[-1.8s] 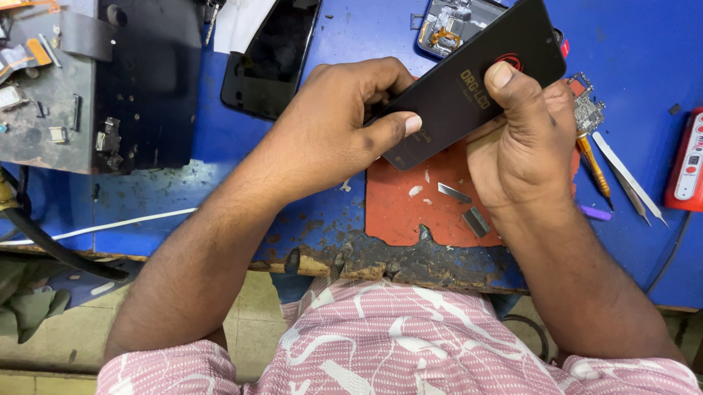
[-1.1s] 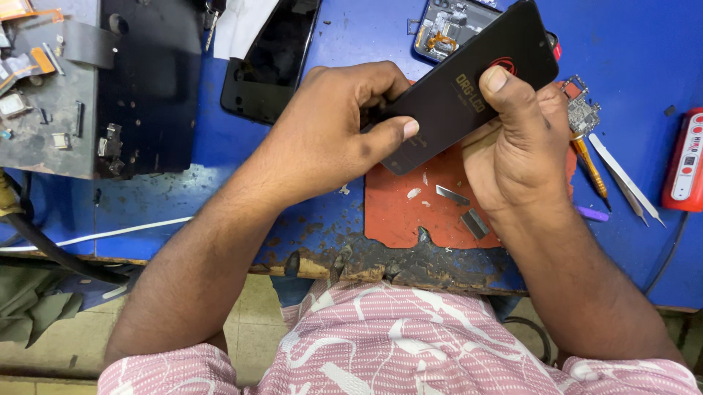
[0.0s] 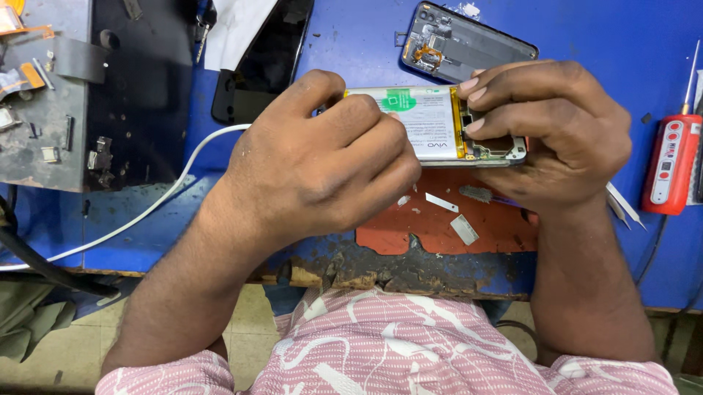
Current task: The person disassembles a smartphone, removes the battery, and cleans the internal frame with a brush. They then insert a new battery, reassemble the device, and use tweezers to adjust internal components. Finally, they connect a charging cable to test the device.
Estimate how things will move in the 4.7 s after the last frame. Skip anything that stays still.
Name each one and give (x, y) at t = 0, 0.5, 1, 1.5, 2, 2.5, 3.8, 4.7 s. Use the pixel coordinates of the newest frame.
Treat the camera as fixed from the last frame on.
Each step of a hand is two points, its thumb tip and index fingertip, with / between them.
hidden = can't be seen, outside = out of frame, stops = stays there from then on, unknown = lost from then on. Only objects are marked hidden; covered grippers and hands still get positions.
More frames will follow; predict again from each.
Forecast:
smartphone with ORG-LCD screen film: (423, 125) (431, 125) (427, 120) (410, 61) (412, 72) (409, 72) (410, 73) (405, 67)
white charging cable: (159, 202) (159, 202) (165, 200) (120, 246) (135, 231) (143, 232) (150, 233) (147, 238)
left hand: (393, 158)/(385, 156) (385, 134)/(376, 128) (383, 138)/(377, 122) (383, 100)/(386, 70) (405, 153)/(402, 47) (416, 150)/(401, 35) (414, 152)/(392, 46) (421, 137)/(400, 34)
right hand: (434, 153)/(480, 120) (448, 126)/(471, 110) (452, 133)/(470, 109) (425, 112)/(432, 80) (437, 109)/(437, 97) (435, 106)/(434, 105) (440, 97)/(438, 99) (638, 151)/(655, 141)

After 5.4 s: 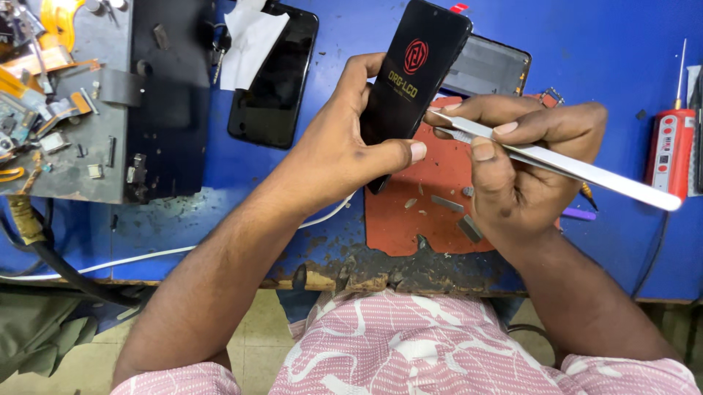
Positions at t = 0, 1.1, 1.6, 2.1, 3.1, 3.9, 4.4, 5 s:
smartphone with ORG-LCD screen film: (410, 88) (408, 91) (408, 90) (407, 92) (408, 91) (427, 79) (445, 88) (444, 91)
silver metal tweezers: (555, 161) (551, 164) (546, 167) (545, 171) (548, 171) (517, 87) (539, 81) (538, 83)
left hand: (418, 151)/(401, 61) (419, 154)/(401, 66) (414, 151)/(399, 65) (423, 151)/(406, 57) (417, 154)/(400, 61) (416, 142)/(385, 31) (394, 127)/(404, 81) (388, 129)/(403, 98)
right hand: (482, 133)/(524, 125) (480, 128)/(517, 122) (477, 128)/(515, 126) (477, 130)/(514, 128) (478, 132)/(517, 129) (452, 119)/(450, 89) (461, 115)/(462, 93) (460, 113)/(458, 99)

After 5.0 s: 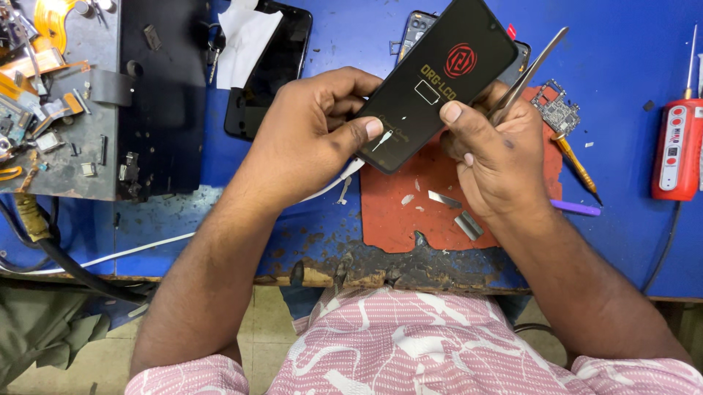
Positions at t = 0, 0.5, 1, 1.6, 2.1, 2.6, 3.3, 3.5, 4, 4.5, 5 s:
smartphone with ORG-LCD screen film: (434, 86) (418, 75) (384, 44) (442, 94) (410, 161) (394, 168) (368, 160) (368, 164) (370, 166) (384, 171) (385, 163)
white charging cable: (148, 245) (144, 247) (119, 264) (139, 256) (132, 289) (127, 292) (135, 283) (139, 283) (137, 279) (146, 280) (151, 280)
silver metal tweezers: (529, 75) (527, 73) (437, 151) (437, 174) (437, 204) stops
left hand: (379, 126)/(394, 95) (379, 126)/(387, 103) (348, 106)/(352, 80) (361, 174)/(362, 165) (347, 236)/(344, 233) (336, 254)/(339, 244) (334, 246)/(340, 243) (336, 247)/(339, 243) (331, 246)/(334, 243) (329, 237)/(320, 224) (335, 244)/(326, 206)
right hand: (451, 108)/(449, 94) (464, 102)/(458, 85) (430, 161)/(446, 132) (430, 125)/(419, 116) (400, 191)/(390, 165) (389, 195)/(378, 163) (383, 173)/(359, 180) (381, 182)/(360, 175) (377, 189)/(363, 170) (373, 208)/(363, 174) (377, 199)/(372, 161)

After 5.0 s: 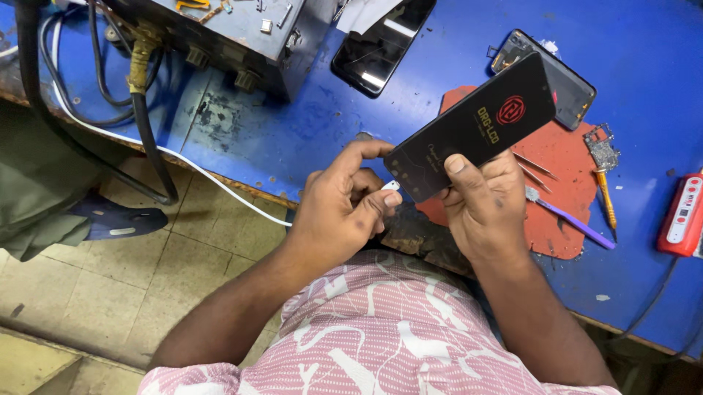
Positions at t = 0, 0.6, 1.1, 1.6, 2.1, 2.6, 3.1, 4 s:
smartphone with ORG-LCD screen film: (470, 127) (481, 127) (384, 230) (365, 301) (365, 288) (361, 293) stops
white charging cable: (203, 173) (206, 170) (214, 171) (209, 180) (191, 194) stops
silver metal tweezers: (532, 171) (532, 171) (532, 171) (493, 146) (530, 191) (452, 271) (455, 300) (448, 306)
left hand: (395, 191)/(395, 155) (371, 201)/(371, 199) (397, 277)/(425, 265) (383, 304)/(403, 270) (366, 297)/(394, 266) (373, 302)/(393, 269) (382, 300)/(396, 267) (378, 301)/(400, 266)
right hand: (454, 157)/(453, 125) (465, 155)/(470, 119) (399, 240)/(378, 239) (494, 158)/(508, 146) (551, 201)/(550, 172) (438, 300)/(447, 282) (432, 319)/(440, 300) (410, 324)/(423, 308)

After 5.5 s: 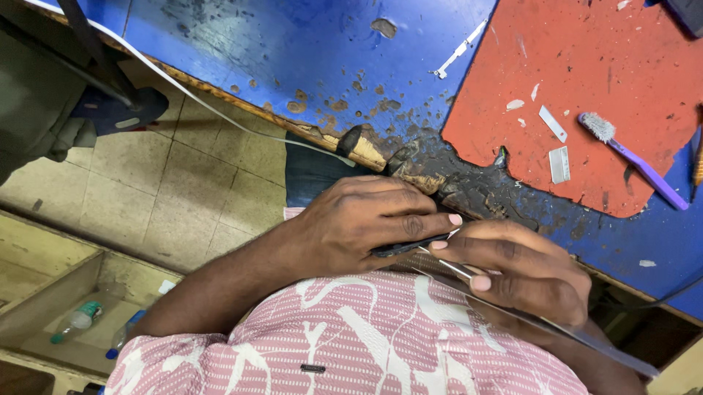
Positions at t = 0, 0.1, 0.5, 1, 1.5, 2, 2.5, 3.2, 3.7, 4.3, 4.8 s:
smartphone with ORG-LCD screen film: (404, 247) (402, 248) (397, 254) (396, 252) (401, 253) (401, 250) (402, 249) (400, 249) (399, 248) (410, 243) (418, 255)
silver metal tweezers: (538, 320) (538, 311) (538, 310) (538, 313) (548, 280) (547, 297) (550, 308) (548, 308) (545, 316) (585, 302) (636, 159)
left hand: (427, 260)/(460, 219) (424, 260)/(453, 222) (424, 267)/(449, 230) (426, 264)/(451, 232) (425, 269)/(448, 237) (428, 264)/(452, 231) (429, 262)/(456, 225) (426, 264)/(453, 224) (427, 265)/(453, 225) (429, 265)/(461, 229) (462, 394)/(519, 377)
right hand: (456, 294)/(482, 269) (458, 290)/(472, 265) (455, 283)/(474, 267) (452, 291)/(473, 269) (479, 285)/(484, 265) (467, 278)/(484, 266) (461, 288)/(481, 269) (458, 286)/(483, 267) (451, 293)/(467, 263) (533, 293)/(567, 259) (669, 161)/(659, 148)

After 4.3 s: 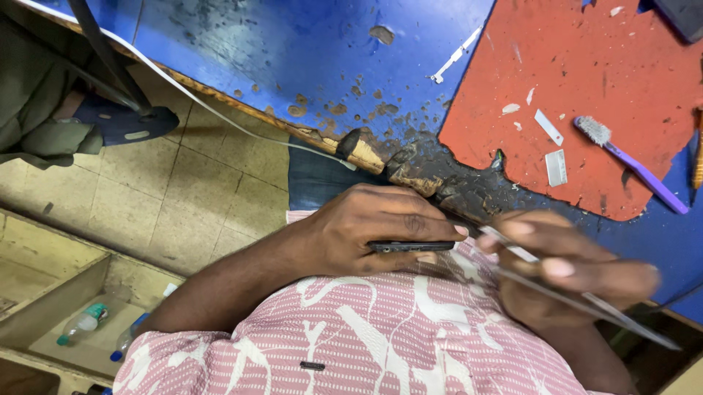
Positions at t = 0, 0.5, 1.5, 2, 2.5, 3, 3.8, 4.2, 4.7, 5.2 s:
smartphone with ORG-LCD screen film: (410, 246) (417, 254) (449, 222) (660, 79) (578, 75) (526, 74) (588, 60) (577, 57) (563, 23) outside
white charging cable: (198, 102) (198, 102) (198, 102) (198, 63) (235, 95) (205, 72) (207, 82) (204, 80) (200, 78) (219, 101)
silver metal tweezers: (577, 296) (624, 164) (661, 142) stops
left hand: (429, 268)/(459, 232) (462, 389)/(516, 370) (436, 142)/(501, 131) (349, 174)/(364, 158) (419, 197)/(424, 172) (476, 166)/(456, 150) (457, 145)/(452, 125) (450, 141)/(444, 125) (454, 137)/(438, 110) (423, 125)/(416, 92)
right hand: (529, 292)/(561, 258) (657, 166)/(646, 153) (466, 223)/(455, 214) (643, 125)/(639, 86) (586, 110)/(567, 117) (538, 103)/(513, 107) (527, 113)/(557, 82) (511, 112)/(551, 76) (510, 81)/(540, 27) outside

